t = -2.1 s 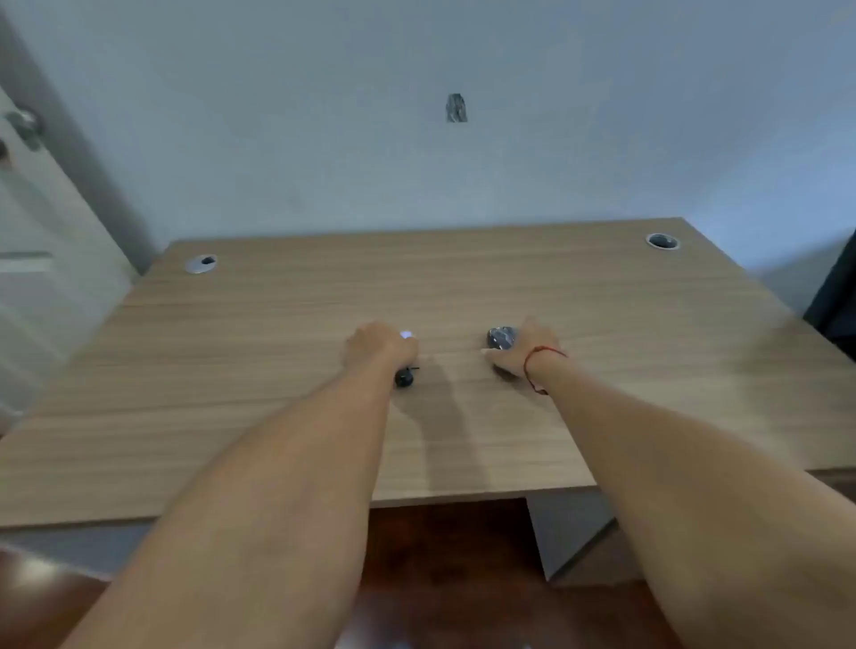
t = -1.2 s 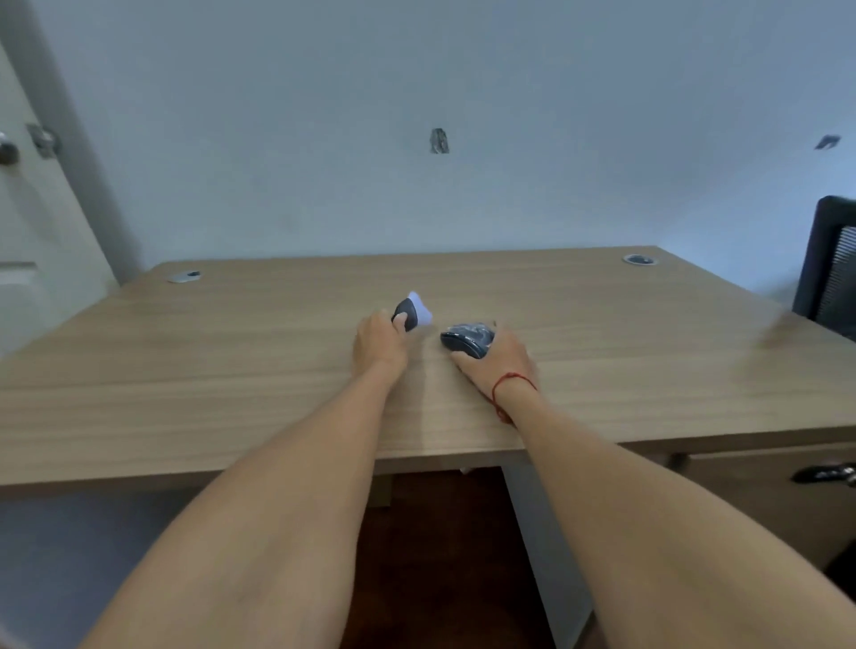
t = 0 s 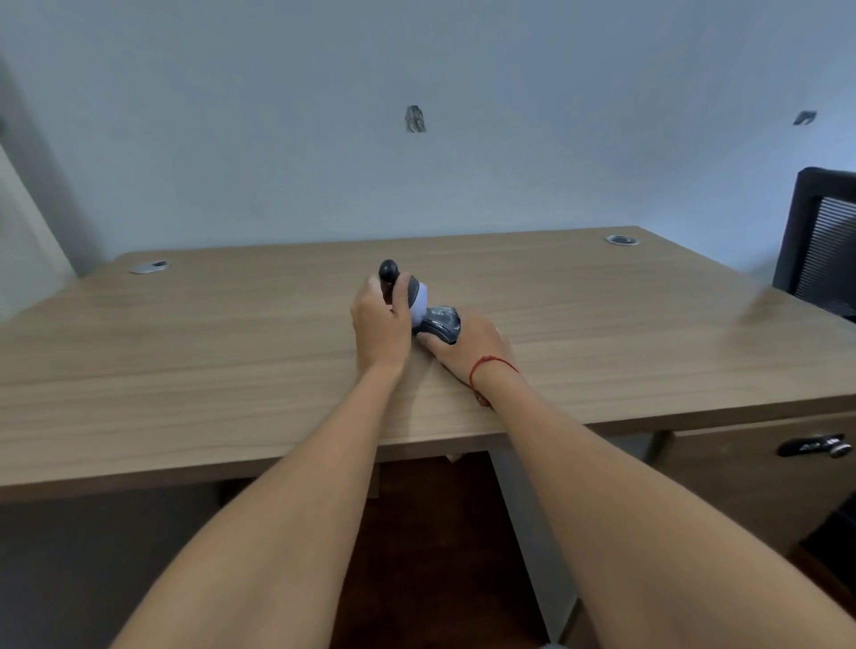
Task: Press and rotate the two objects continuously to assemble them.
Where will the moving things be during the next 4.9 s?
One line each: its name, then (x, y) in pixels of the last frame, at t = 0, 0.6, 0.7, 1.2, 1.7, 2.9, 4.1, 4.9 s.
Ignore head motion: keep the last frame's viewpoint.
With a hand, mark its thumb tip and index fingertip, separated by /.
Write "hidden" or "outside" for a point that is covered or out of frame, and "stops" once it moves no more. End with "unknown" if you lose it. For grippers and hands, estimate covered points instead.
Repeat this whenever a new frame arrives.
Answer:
black-handled brush with white bristles: (407, 292) (388, 311) (393, 308) (413, 298) (395, 309) (409, 314) (421, 322) (419, 323)
left hand: (400, 274)/(394, 292) (393, 292)/(389, 319) (399, 290)/(392, 311) (411, 282)/(405, 294) (401, 294)/(394, 308) (411, 297)/(402, 301) (427, 302)/(420, 315) (425, 304)/(417, 313)
right hand: (421, 333)/(441, 327) (419, 337)/(438, 325) (419, 337)/(438, 325) (420, 336)/(440, 331) (420, 337)/(435, 333) (448, 306)/(455, 333) stops

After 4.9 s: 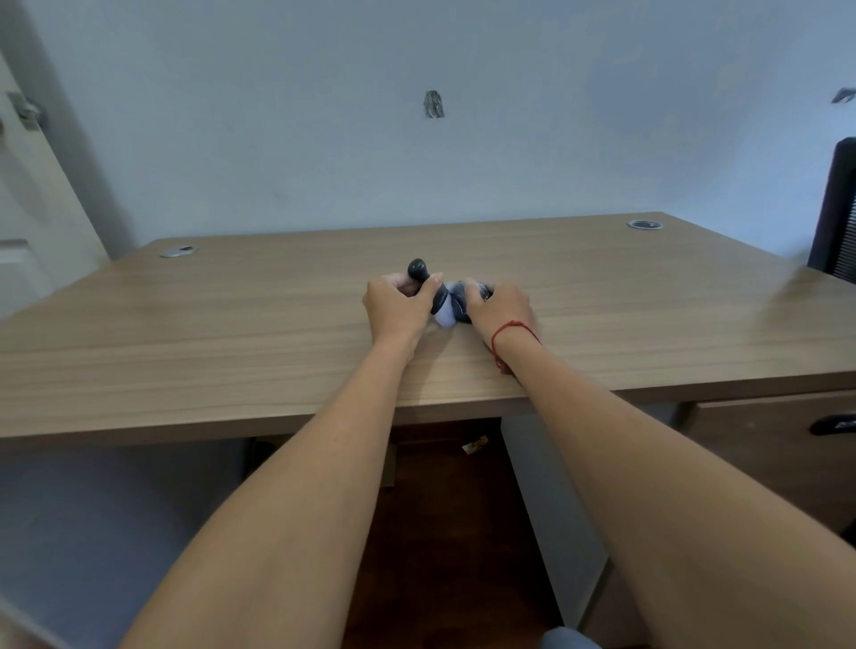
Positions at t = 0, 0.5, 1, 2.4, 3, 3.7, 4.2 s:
black-handled brush with white bristles: (435, 294) (432, 273) (434, 276) (396, 286) (399, 283) (403, 292) (411, 287)
dark gray computer mouse: (467, 302) (460, 300) (461, 302) (446, 304) (445, 305) (456, 304) (455, 300)
left hand: (440, 275)/(433, 283) (435, 255)/(430, 280) (433, 258)/(424, 271) (398, 274)/(393, 290) (399, 271)/(395, 286) (400, 275)/(396, 282) (411, 272)/(405, 283)
right hand: (470, 281)/(473, 311) (432, 304)/(453, 314) (432, 310)/(454, 307) (435, 317)/(453, 292) (433, 319)/(452, 292) (493, 309)/(489, 278) (423, 312)/(464, 285)

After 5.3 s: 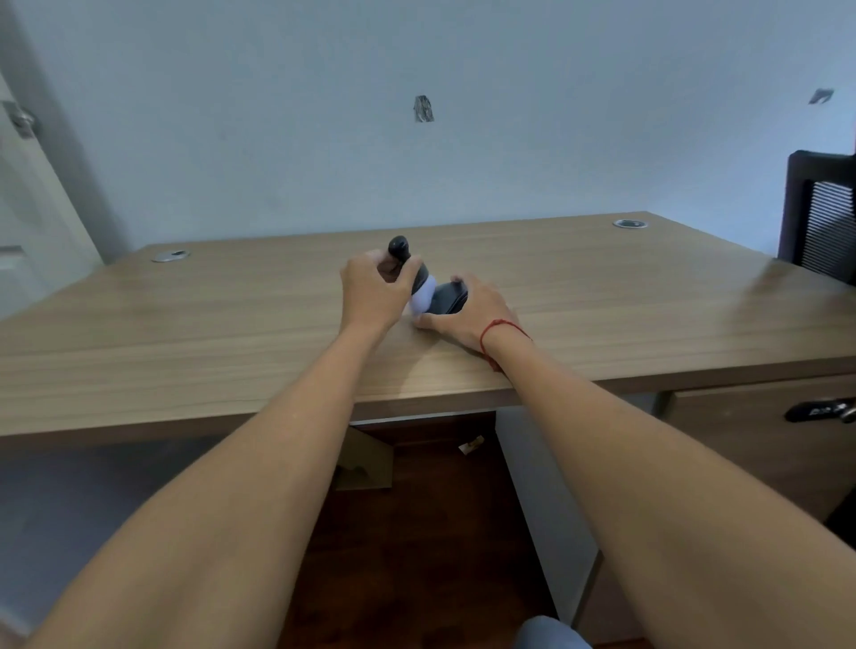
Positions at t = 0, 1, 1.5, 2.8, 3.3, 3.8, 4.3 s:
black-handled brush with white bristles: (416, 274) (429, 274) (419, 271) (404, 267) (417, 294) (416, 299) (423, 298)
left hand: (413, 260)/(406, 275) (431, 261)/(420, 274) (424, 261)/(415, 273) (403, 253)/(401, 265) (416, 276)/(415, 289) (418, 282)/(399, 283) (426, 281)/(416, 287)
right hand: (407, 317)/(448, 286) (406, 320)/(443, 290) (413, 327)/(451, 287) (416, 315)/(446, 288) (434, 289)/(447, 290) (443, 284)/(453, 291) (447, 284)/(459, 289)

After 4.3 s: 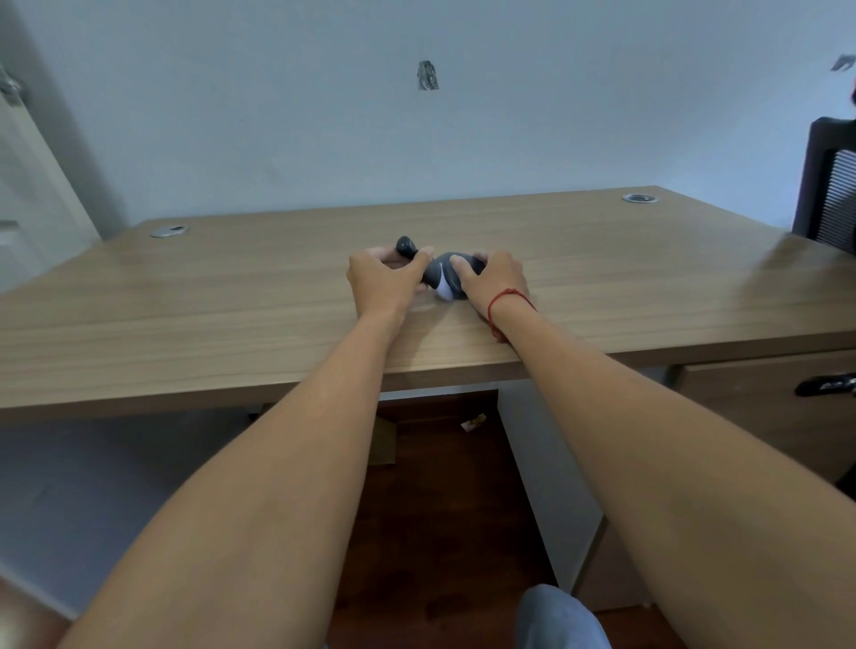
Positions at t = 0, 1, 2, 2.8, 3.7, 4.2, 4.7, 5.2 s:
black-handled brush with white bristles: (429, 270) (432, 275) (411, 261) (394, 261) (401, 254) (415, 273) (403, 263) (411, 248)
dark gray computer mouse: (459, 274) (462, 274) (458, 275) (440, 277) (442, 284) (455, 276) (451, 275) (446, 282)
left hand: (432, 253)/(422, 259) (432, 260)/(423, 266) (414, 244)/(405, 253) (394, 246)/(385, 259) (410, 242)/(400, 260) (411, 255)/(408, 270) (407, 248)/(401, 255) (411, 232)/(402, 242)
right hand: (454, 257)/(465, 263) (456, 256)/(469, 258) (458, 256)/(460, 261) (429, 282)/(449, 267) (447, 292)/(444, 263) (438, 262)/(462, 258) (439, 263)/(463, 262) (433, 300)/(458, 255)

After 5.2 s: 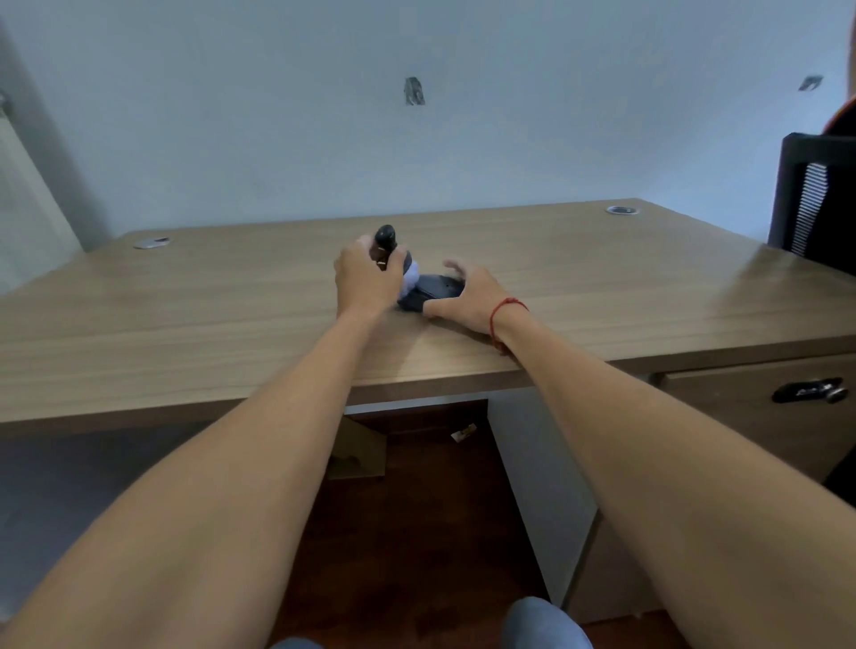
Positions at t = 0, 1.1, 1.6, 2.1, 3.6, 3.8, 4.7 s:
black-handled brush with white bristles: (397, 260) (386, 283) (410, 263) (411, 261) (428, 259) (433, 266) (427, 262)
left hand: (397, 244)/(388, 254) (386, 265)/(375, 275) (410, 246)/(400, 257) (416, 249)/(411, 247) (440, 254)/(440, 246) (442, 258)/(443, 258) (438, 250)/(436, 250)
right hand: (419, 311)/(444, 266) (409, 310)/(442, 278) (410, 308)/(429, 297) (408, 311)/(447, 261) (403, 313)/(424, 274) (404, 312)/(423, 276) (404, 314)/(428, 271)

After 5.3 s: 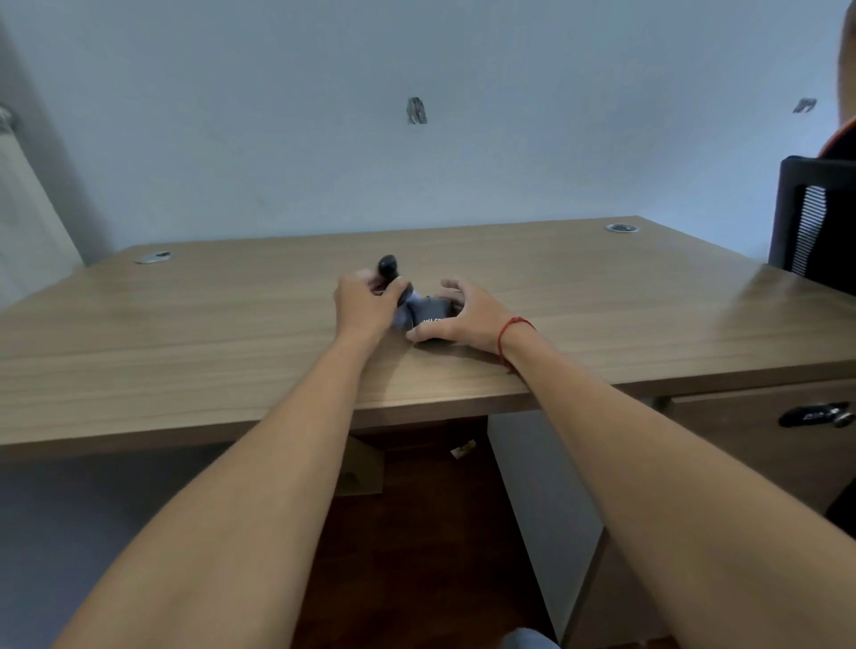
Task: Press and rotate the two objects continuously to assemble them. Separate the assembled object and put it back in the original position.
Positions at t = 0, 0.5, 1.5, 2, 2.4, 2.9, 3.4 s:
black-handled brush with white bristles: (399, 290) (397, 292) (403, 292) (398, 291) (406, 287) (396, 287) (382, 321)
left hand: (406, 281)/(401, 285) (395, 275)/(391, 292) (398, 275)/(396, 285) (398, 278)/(394, 284) (403, 274)/(400, 282) (402, 277)/(397, 291) (395, 329)/(393, 308)
right hand: (405, 336)/(440, 285) (441, 288)/(436, 305) (441, 288)/(434, 311) (440, 287)/(433, 306) (442, 288)/(436, 308) (460, 281)/(445, 296) (412, 310)/(436, 301)

